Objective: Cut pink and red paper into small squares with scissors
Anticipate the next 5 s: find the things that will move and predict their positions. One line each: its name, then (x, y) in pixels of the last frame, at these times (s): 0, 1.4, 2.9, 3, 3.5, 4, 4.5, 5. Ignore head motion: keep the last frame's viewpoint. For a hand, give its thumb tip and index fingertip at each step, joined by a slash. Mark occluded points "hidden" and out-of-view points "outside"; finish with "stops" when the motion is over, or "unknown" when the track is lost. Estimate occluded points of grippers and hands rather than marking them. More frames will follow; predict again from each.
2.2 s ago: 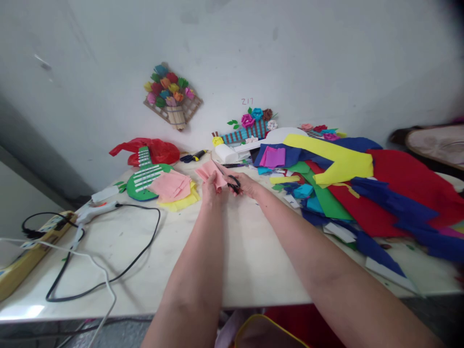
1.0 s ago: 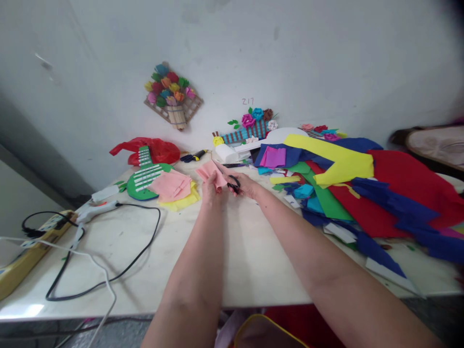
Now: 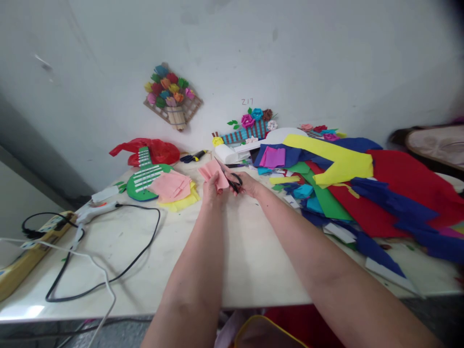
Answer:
left hand: (219, 172)/(218, 174) (219, 172)/(220, 173) (224, 171)/(226, 173) (223, 171)/(226, 173) (223, 171)/(228, 172) (224, 172)/(228, 173) (223, 172)/(225, 173) (226, 172)/(231, 175)

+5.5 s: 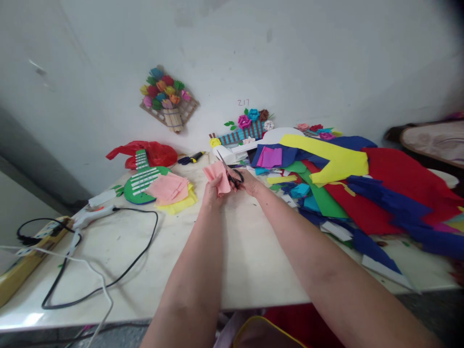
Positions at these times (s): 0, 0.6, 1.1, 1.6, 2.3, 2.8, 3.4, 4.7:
black-handled scissors: (231, 173) (230, 173) (233, 172) (242, 169) (242, 181) (242, 183) (242, 185) hidden
left hand: (223, 174)/(227, 175) (223, 174)/(225, 172) (222, 175)/(224, 171) (213, 171)/(214, 170) (218, 171)/(215, 172) (223, 171)/(222, 174) (222, 174)/(220, 175) unknown
right hand: (227, 169)/(229, 180) (225, 171)/(229, 180) (226, 170)/(230, 177) (235, 167)/(239, 171) (243, 180)/(245, 178) (223, 179)/(227, 183) (235, 167)/(237, 175) unknown

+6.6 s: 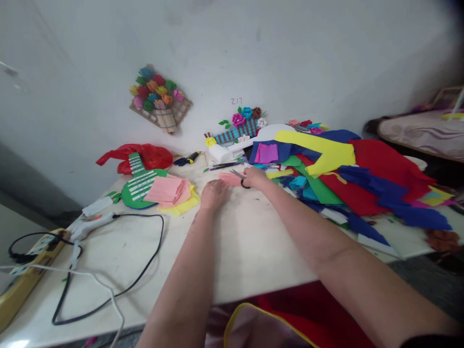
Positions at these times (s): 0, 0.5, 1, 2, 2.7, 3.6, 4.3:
black-handled scissors: (242, 179) (243, 177) (227, 172) (213, 187) stops
pink paper strip: (231, 180) (231, 180) (231, 180) (228, 180) (253, 158) (274, 166) (272, 166)
left hand: (225, 186)/(223, 183) (232, 190)/(230, 185) (218, 174)/(222, 178) stops
right hand: (244, 182)/(244, 175) (247, 180)/(246, 176) (228, 178)/(228, 171) (236, 180)/(235, 180) (261, 165)/(256, 163) (262, 170)/(258, 167) (268, 168)/(271, 167)

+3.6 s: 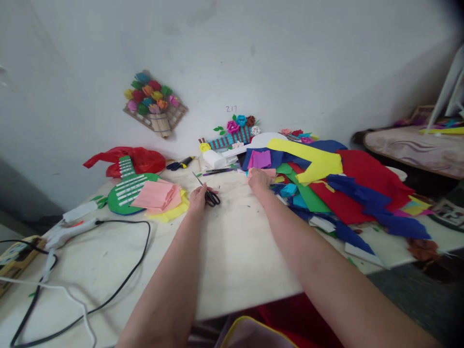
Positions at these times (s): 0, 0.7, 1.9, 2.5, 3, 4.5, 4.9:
black-handled scissors: (208, 193) (208, 193) (228, 189) (250, 188) (245, 186) stops
pink paper strip: (266, 173) (265, 173) (278, 173) stops
large red paper sheet: (357, 181) (357, 181) (357, 181) (357, 181) (357, 181) (357, 181) (335, 185)
yellow foam sheet: (318, 161) (318, 161) (318, 161) (318, 161) (319, 158) hidden (297, 153)
jagged dark blue paper scrap: (397, 223) (397, 223) (397, 223) (397, 223) (397, 223) (397, 223) (356, 230)
left hand: (208, 181)/(211, 189) (208, 182)/(211, 190) (227, 181)/(226, 187) (247, 180)/(244, 174) (273, 176)/(271, 170) (275, 175)/(278, 176) (300, 185)/(295, 182)
right hand: (254, 176)/(251, 174) (260, 175)/(263, 174) (250, 176)/(248, 176) (252, 177)/(249, 174) (289, 161)/(288, 155) unknown

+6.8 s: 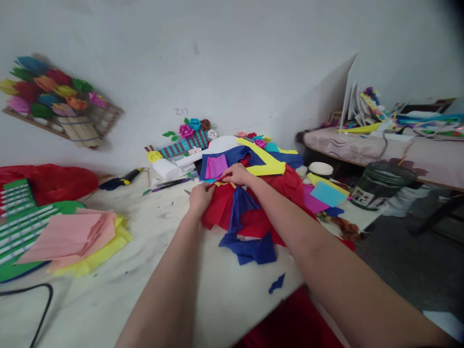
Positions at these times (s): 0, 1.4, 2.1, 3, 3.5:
folded dark blue paper piece: (242, 203) (245, 201) (219, 184) (234, 160) (241, 158)
left hand: (212, 187)/(213, 188) (239, 194)/(240, 196) (205, 176)/(203, 179) (195, 177)/(192, 175) (202, 176)/(199, 172)
right hand: (224, 179)/(221, 177) (235, 174)/(230, 169) (216, 171)/(215, 165) (236, 162)/(233, 155) (211, 176)/(209, 178)

